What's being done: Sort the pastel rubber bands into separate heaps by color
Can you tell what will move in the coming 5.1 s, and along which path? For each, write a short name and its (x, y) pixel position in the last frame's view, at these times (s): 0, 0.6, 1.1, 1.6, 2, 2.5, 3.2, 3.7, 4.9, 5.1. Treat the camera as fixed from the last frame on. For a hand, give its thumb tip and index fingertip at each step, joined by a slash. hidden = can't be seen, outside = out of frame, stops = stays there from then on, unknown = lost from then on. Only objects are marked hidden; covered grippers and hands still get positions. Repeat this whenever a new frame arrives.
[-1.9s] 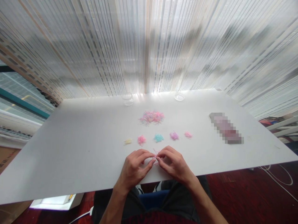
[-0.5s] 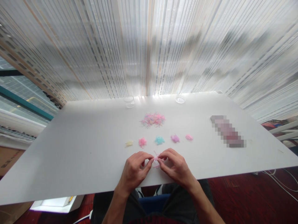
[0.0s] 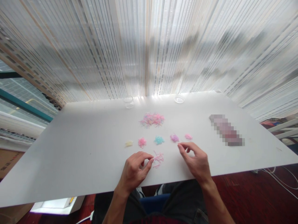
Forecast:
light pink rubber band: (178, 145) (189, 138) hidden hidden hidden hidden hidden hidden hidden hidden
bright pink rubber band: (153, 159) (153, 158) (148, 153) (141, 148) (137, 144) (140, 143) hidden hidden hidden hidden
left hand: (152, 160)/(153, 160) (151, 160)/(153, 161) (147, 155)/(148, 156) (140, 150)/(141, 151) (135, 149)/(136, 144) (138, 150)/(138, 144) (146, 160)/(152, 154) (150, 159)/(152, 159) (152, 161)/(154, 160) (153, 161)/(154, 161)
right hand: (179, 146)/(178, 147) (191, 139)/(190, 140) (149, 143)/(147, 144) (146, 144)/(144, 142) (163, 151)/(159, 151) (166, 152)/(163, 153) (163, 158)/(160, 157) (157, 161)/(156, 161) stops

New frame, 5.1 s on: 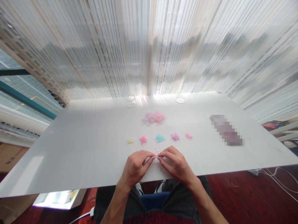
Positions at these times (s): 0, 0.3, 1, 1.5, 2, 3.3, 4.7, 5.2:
left hand: (154, 158)/(155, 158) (154, 157)/(153, 159) (152, 155)/(153, 155) (154, 157)/(154, 155) (153, 156)/(154, 156) (153, 158)/(155, 152) (152, 156)/(153, 156) (152, 156)/(153, 156)
right hand: (160, 158)/(158, 158) (160, 157)/(159, 159) (165, 140)/(164, 140) (164, 155)/(161, 155) (160, 158)/(157, 156) (159, 155)/(156, 156) (161, 154)/(159, 155) (161, 154)/(159, 155)

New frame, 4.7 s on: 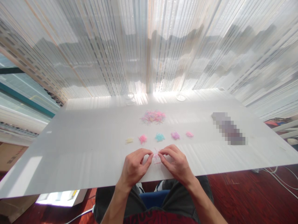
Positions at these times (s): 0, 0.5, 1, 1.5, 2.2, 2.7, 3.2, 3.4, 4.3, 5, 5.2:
purple rubber band: (157, 154) (158, 153) (158, 153) (157, 153) (157, 153) (158, 153) (158, 153) (158, 153) (158, 153) (179, 138) (179, 137)
right hand: (161, 154)/(159, 155) (161, 153)/(159, 154) (161, 154)/(159, 155) (161, 154)/(159, 154) (161, 155)/(158, 153) (161, 154)/(159, 154) (161, 154)/(159, 155) (161, 154)/(159, 155) (161, 154)/(159, 155) (181, 137)/(181, 138) (179, 136)/(179, 138)

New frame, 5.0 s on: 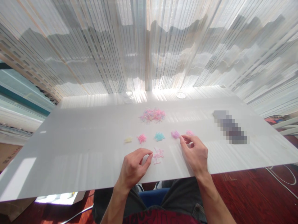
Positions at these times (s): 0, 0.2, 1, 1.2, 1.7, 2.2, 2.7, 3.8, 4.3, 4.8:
left hand: (150, 155)/(152, 155) (151, 156)/(152, 155) (150, 155)/(154, 153) (149, 153)/(152, 152) (148, 153)/(152, 152) (152, 149)/(153, 148) (154, 153)/(156, 152) (154, 154)/(156, 153) (154, 154)/(155, 153) (156, 156)/(159, 154)
right hand: (181, 137)/(181, 137) (179, 136)/(180, 137) (159, 151)/(157, 151) (156, 149)/(155, 149) (158, 143)/(157, 146) (165, 148)/(163, 149) (163, 152)/(159, 146) (164, 153)/(161, 154) (165, 153)/(162, 153) (164, 155)/(159, 155)

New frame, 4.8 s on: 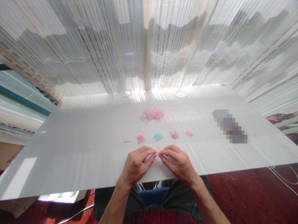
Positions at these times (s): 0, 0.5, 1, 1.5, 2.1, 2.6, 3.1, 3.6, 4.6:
purple rubber band: hidden (160, 150) (178, 134) (179, 133) hidden hidden hidden hidden hidden
right hand: (162, 155)/(158, 154) (163, 151)/(161, 152) (179, 133)/(178, 135) (181, 135)/(178, 134) (164, 153)/(161, 152) (163, 154)/(162, 154) (165, 153)/(163, 155) (162, 155)/(159, 152) (165, 154)/(160, 154)

